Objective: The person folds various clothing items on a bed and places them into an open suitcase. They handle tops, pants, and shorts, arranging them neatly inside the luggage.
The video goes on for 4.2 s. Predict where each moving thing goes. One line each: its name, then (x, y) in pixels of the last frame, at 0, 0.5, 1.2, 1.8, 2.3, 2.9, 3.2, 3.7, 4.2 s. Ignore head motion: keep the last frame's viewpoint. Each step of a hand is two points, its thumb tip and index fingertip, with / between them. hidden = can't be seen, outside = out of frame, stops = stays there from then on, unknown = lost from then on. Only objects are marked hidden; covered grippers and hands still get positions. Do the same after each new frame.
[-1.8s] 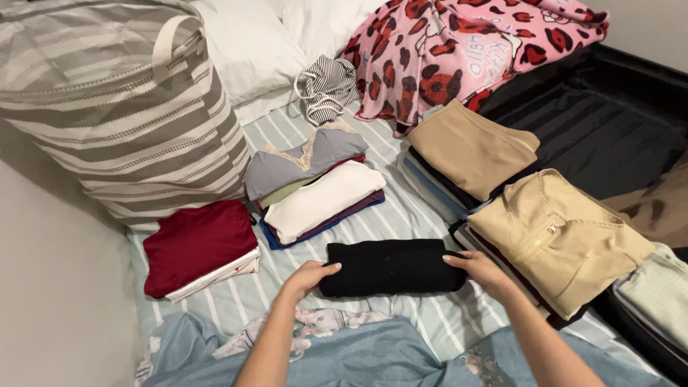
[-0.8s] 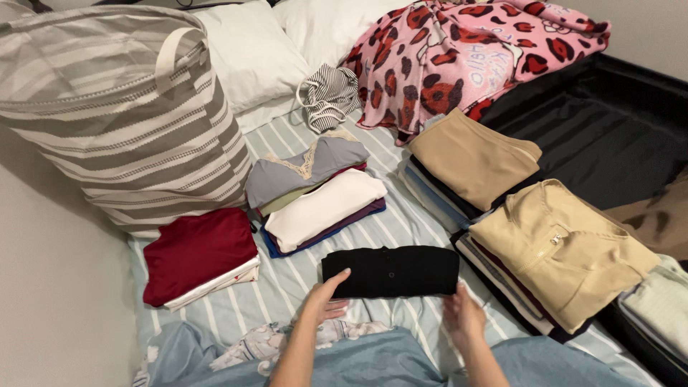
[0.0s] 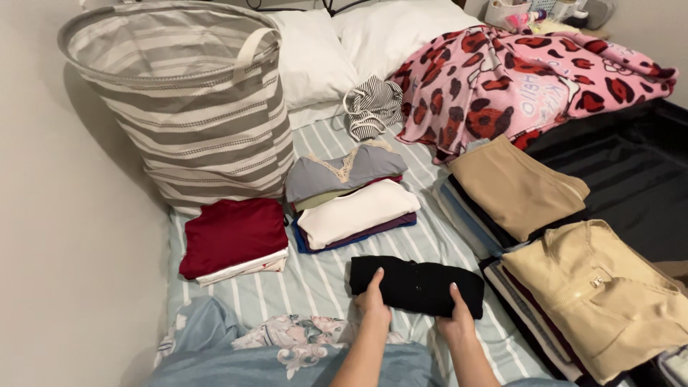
black buttoned top: (416, 286) (369, 234) (333, 173) (381, 199) stops
black-and-white striped camisole: (373, 106) (373, 106) (373, 106) (373, 106) (373, 106) (373, 106) (373, 106) (373, 106) (387, 94)
left hand: (377, 271)/(366, 286) (349, 252)/(352, 247) (316, 234)/(318, 238) (335, 235)/(311, 219) (373, 199)/(369, 185) (364, 149)/(361, 147) (363, 154)/(360, 150) (359, 153)/(359, 151) (382, 89)/(387, 76)
right hand: (453, 285)/(448, 285) (441, 254)/(435, 250) (390, 201)/(393, 201) (420, 270)/(424, 257) (439, 220)/(435, 215) (423, 193)/(414, 192) (422, 193)/(413, 191) (430, 191)/(413, 187) (413, 176)/(414, 180)

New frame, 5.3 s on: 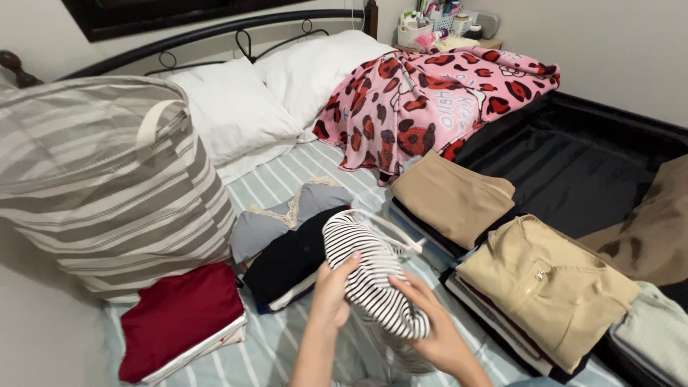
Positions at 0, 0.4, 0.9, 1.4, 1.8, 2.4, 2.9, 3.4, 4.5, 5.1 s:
black-and-white striped camisole: (373, 277) (366, 318) (388, 320) (390, 333) (385, 337) (384, 313) (383, 315) (380, 323) (390, 328) (397, 330)
left hand: (361, 256)/(363, 246) (332, 262)/(355, 256) (326, 291)/(324, 284) (299, 279)/(312, 284) (305, 286)/(317, 278) (307, 350)/(325, 343) (332, 319)/(321, 308) (331, 300)/(330, 297) (377, 315)/(356, 291) (323, 337)/(343, 325)
right hand: (401, 337)/(398, 289) (416, 332)/(399, 333) (458, 288)/(439, 290) (486, 288)/(478, 281) (468, 287)/(456, 278) (463, 335)/(451, 329) (438, 322)/(428, 306) (431, 331)/(437, 306) (405, 315)/(414, 292) (459, 326)/(447, 304)

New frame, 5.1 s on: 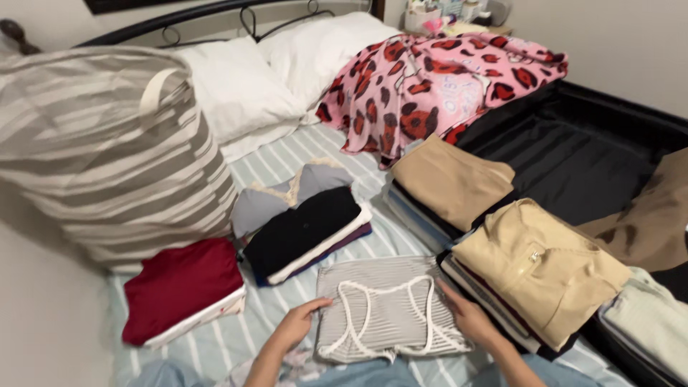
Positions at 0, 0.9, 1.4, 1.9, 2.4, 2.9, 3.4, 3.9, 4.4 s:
black-and-white striped camisole: (387, 309) (379, 278) (377, 277) (375, 277) (376, 285) (372, 281) (375, 277) (380, 298) (343, 240)
left hand: (314, 313)/(334, 302) (322, 293)/(317, 303) (315, 293)/(318, 296) (316, 298)/(317, 302) (314, 300)/(327, 318) (337, 268)/(353, 262) (343, 264)/(340, 295) (340, 291)/(346, 286) (297, 256)/(305, 251)
right hand: (447, 305)/(436, 285) (443, 282)/(441, 285) (447, 284)/(447, 285) (437, 283)/(439, 285) (444, 293)/(444, 296) (413, 278)/(401, 283) (407, 271)/(399, 279) (420, 290)/(413, 289) (393, 230)/(388, 227)

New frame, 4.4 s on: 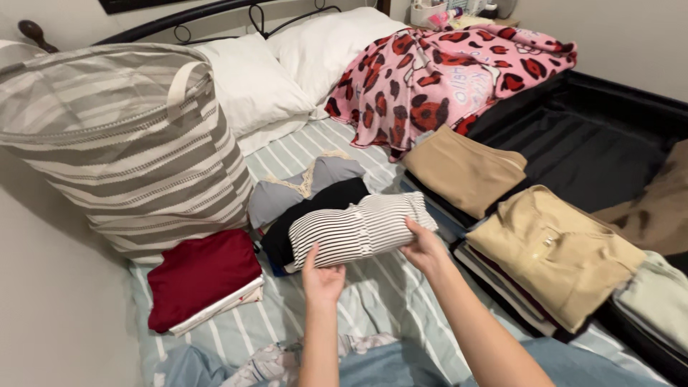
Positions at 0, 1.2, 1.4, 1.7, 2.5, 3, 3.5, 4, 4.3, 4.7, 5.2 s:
black-and-white striped camisole: (361, 229) (311, 217) stops
beige zippered top: (553, 254) (553, 254) (553, 254) (553, 254) (553, 254) (553, 254) (553, 254) (535, 241) (535, 249) (540, 240) (551, 242)
left hand: (316, 247)/(323, 241) (281, 247)/(279, 247) (287, 246)/(251, 251) (317, 250)/(283, 231) (501, 267)/(457, 243) (467, 240)/(436, 234) (440, 196)/(420, 196) (440, 209)/(424, 203) (468, 231)/(461, 229) (453, 232)/(446, 223) (474, 232)/(464, 225)
right hand: (409, 220)/(403, 217) (353, 201)/(362, 207) (370, 206)/(380, 206) (418, 216)/(421, 210) (517, 233)/(528, 222) (514, 228)/(522, 220) (466, 183)/(479, 161) (501, 188)/(513, 192) (516, 200)/(528, 207) (552, 198)/(554, 184) (477, 196)/(481, 176)

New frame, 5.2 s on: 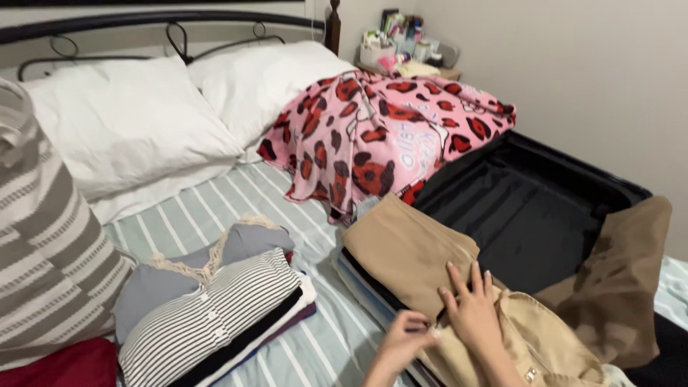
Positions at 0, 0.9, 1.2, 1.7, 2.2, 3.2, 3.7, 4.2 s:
stack of folded clothes with tan shorts on top: (409, 249) (409, 249) (409, 249) (418, 246) (414, 250) (419, 242) (362, 294) (343, 345)
left hand: (436, 334)/(423, 318) (389, 330)/(386, 323) (369, 327)/(368, 319) (383, 328)/(383, 319) (377, 333)/(379, 323) (365, 326)/(367, 317) (325, 299)/(355, 281) (284, 367)/(307, 340)
right hand: (441, 290)/(446, 264) (438, 309)/(451, 284) (402, 315)/(407, 266) (406, 302)/(410, 262) (397, 319)/(405, 263) (420, 290)/(411, 263) (396, 335)/(374, 292) outside/(328, 385)

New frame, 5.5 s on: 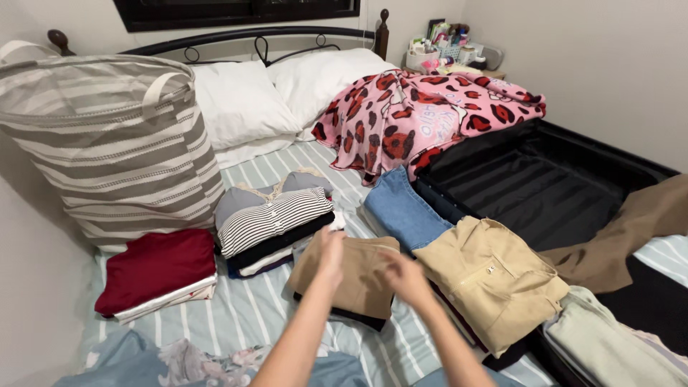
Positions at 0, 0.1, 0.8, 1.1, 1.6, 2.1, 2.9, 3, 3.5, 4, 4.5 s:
folded blue denim shorts stack: (405, 210) (405, 210) (405, 210) (401, 209) (397, 166) (494, 163) (472, 202) (469, 201) (468, 185) (464, 181) (464, 181)
left hand: (345, 237)/(337, 229) (363, 234)/(355, 228) (391, 220)/(391, 229) (391, 212)/(387, 216) (373, 168)/(378, 170) (465, 161)/(465, 167) (448, 191)/(441, 188) (449, 193)/(441, 188) (411, 207)/(402, 193) (334, 263)/(324, 246) (331, 276)/(311, 257)
right hand: (386, 272)/(383, 252) (406, 257)/(403, 236) (401, 248)/(402, 229) (410, 235)/(413, 227) (430, 183)/(420, 187) (524, 181)/(515, 182) (488, 219)/(482, 227) (487, 217)/(481, 229) (487, 204)/(508, 189) (361, 270)/(370, 248) (358, 278)/(364, 258)

